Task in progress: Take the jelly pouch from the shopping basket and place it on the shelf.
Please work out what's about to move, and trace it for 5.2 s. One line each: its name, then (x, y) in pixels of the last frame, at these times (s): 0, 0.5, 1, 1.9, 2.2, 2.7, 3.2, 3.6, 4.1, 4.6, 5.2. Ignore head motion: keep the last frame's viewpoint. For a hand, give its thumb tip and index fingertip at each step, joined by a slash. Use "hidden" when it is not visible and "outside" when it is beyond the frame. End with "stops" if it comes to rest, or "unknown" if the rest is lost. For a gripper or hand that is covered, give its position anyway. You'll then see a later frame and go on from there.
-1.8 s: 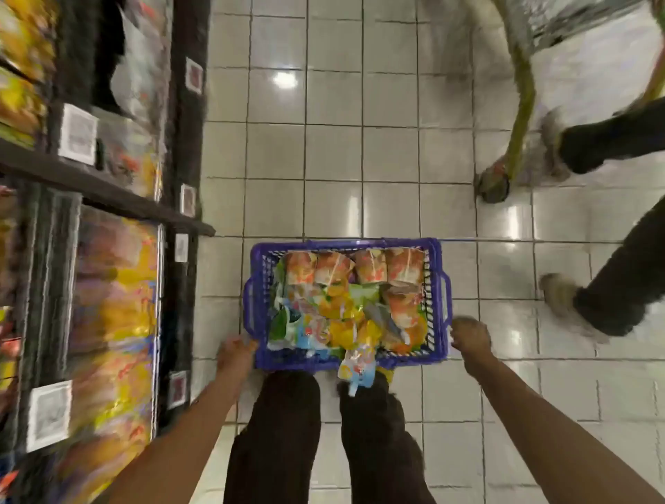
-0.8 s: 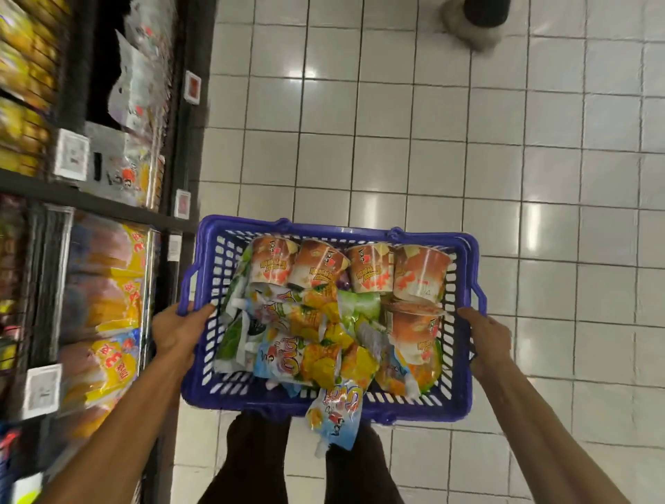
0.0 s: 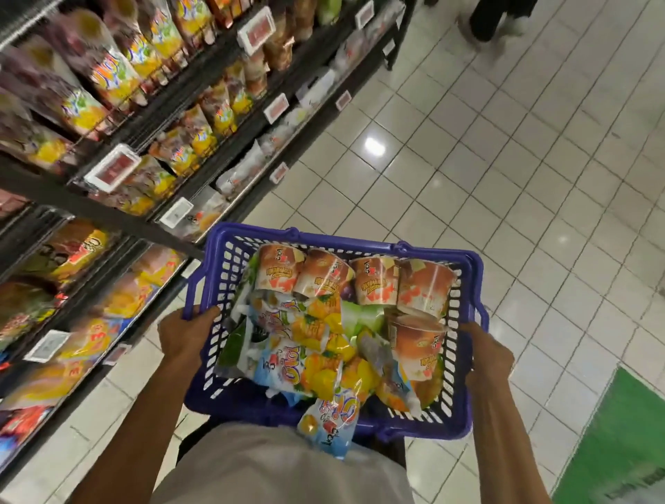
blue plastic shopping basket: (338, 330) (360, 236) (333, 221) (320, 232) stops
blue and yellow jelly pouch: (288, 320) (288, 320) (288, 320) (288, 320) (288, 320) (312, 266) (269, 219) (216, 130) outside hidden hidden
blue and yellow jelly pouch: (388, 372) (388, 372) (388, 372) (388, 372) (388, 372) (329, 203) (339, 129) outside hidden hidden hidden
left hand: (219, 306)/(207, 303) (272, 273)/(269, 286) (285, 262)/(284, 275) (284, 270)/(275, 283) (300, 241)/(300, 248) (305, 229)/(307, 228) (292, 182)/(275, 189) (252, 57)/(240, 66) unknown
right hand: (459, 323)/(466, 334) (422, 155)/(429, 164) (366, 160)/(374, 164) (352, 183)/(356, 178) (360, 216)/(351, 206) (337, 203)/(333, 205) (330, 134)/(318, 165) outside/(297, 32) unknown

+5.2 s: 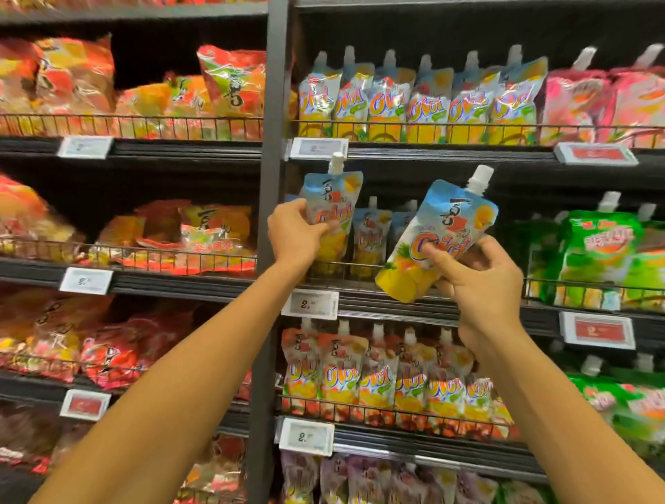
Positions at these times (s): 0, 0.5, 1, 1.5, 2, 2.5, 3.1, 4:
blue and yellow jelly pouch: (329, 216) (327, 237) stops
blue and yellow jelly pouch: (436, 239) (402, 214) (361, 240) (370, 232) stops
left hand: (337, 220)/(322, 213) (332, 242)/(312, 226) (328, 255)/(327, 248) (369, 337)/(373, 336) outside outside outside outside
right hand: (421, 247)/(441, 236) (395, 219)/(417, 204) (368, 233)/(378, 231) (410, 263)/(397, 248) unknown

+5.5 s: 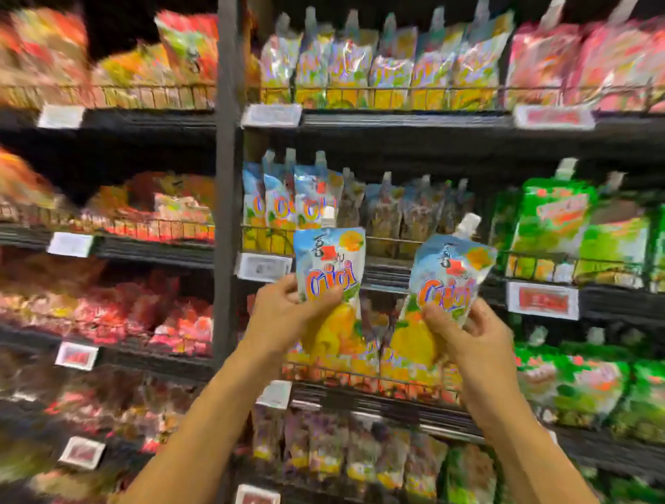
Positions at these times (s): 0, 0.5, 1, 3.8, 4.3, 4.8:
blue and yellow jelly pouch: (329, 289) (364, 170) (354, 209) hidden hidden hidden
blue and yellow jelly pouch: (442, 299) (443, 223) (447, 200) hidden hidden hidden
left hand: (339, 296)/(333, 283) (366, 173)/(347, 167) (359, 205)/(333, 203) outside outside outside
right hand: (429, 310)/(431, 295) (416, 224)/(438, 209) (423, 201)/(443, 189) outside outside outside

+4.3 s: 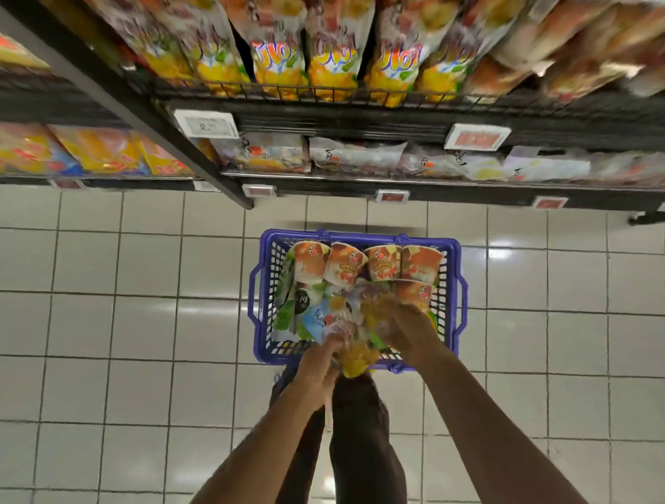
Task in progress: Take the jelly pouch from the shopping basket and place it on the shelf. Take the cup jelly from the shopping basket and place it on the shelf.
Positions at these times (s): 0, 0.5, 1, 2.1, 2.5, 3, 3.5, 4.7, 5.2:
blue and yellow jelly pouch: (338, 333) (331, 185) hidden hidden hidden hidden hidden hidden hidden
blue and yellow jelly pouch: (372, 307) (536, 174) hidden hidden hidden hidden hidden hidden hidden
left hand: (349, 347)/(348, 337) (357, 233)/(355, 176) unknown
right hand: (379, 305)/(378, 307) (521, 290)/(494, 191) unknown

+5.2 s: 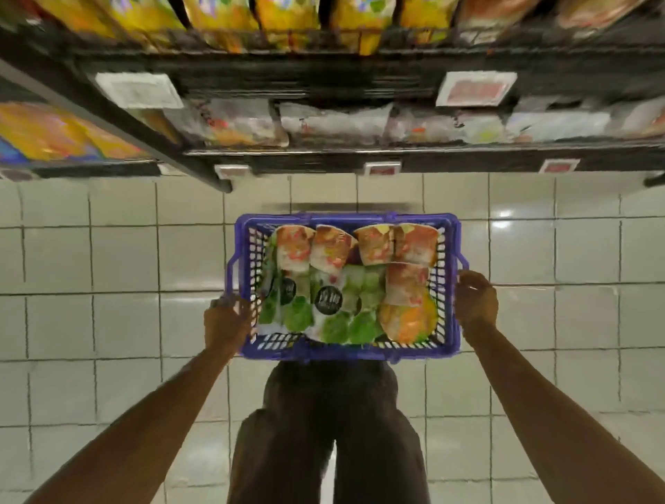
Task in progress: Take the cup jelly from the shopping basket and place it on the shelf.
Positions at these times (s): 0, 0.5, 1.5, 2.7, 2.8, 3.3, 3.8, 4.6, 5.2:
blue plastic shopping basket: (347, 286) (347, 286) outside hidden hidden hidden hidden outside outside
left hand: (247, 307)/(241, 307) (255, 284)/(241, 286) (369, 301)/(307, 280) unknown
right hand: (454, 282)/(452, 277) (444, 271)/(459, 272) outside unknown

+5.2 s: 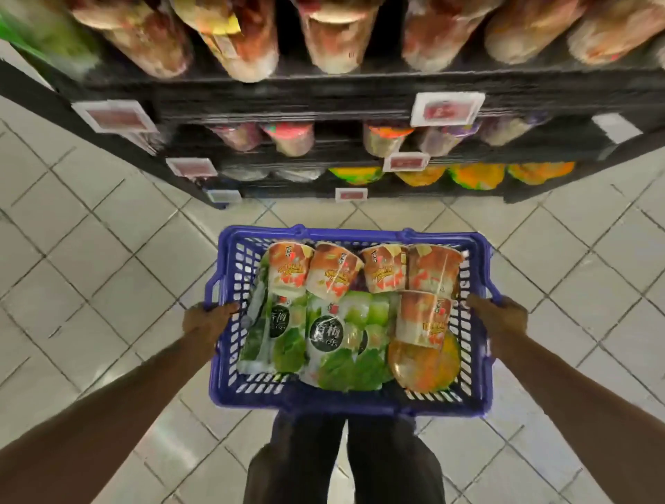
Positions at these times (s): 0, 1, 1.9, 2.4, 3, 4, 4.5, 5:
blue plastic shopping basket: (353, 320) (350, 279) (350, 279) (350, 279) hidden hidden hidden hidden
orange jelly cup: (334, 271) (335, 246) (310, 234) hidden hidden hidden hidden hidden
orange jelly cup: (423, 318) (405, 281) (439, 250) hidden hidden hidden hidden hidden
left hand: (238, 301)/(224, 311) (337, 255)/(318, 239) (321, 237)/(311, 243) unknown
right hand: (466, 297)/(479, 307) (408, 276)/(417, 279) (437, 250)/(424, 246) unknown

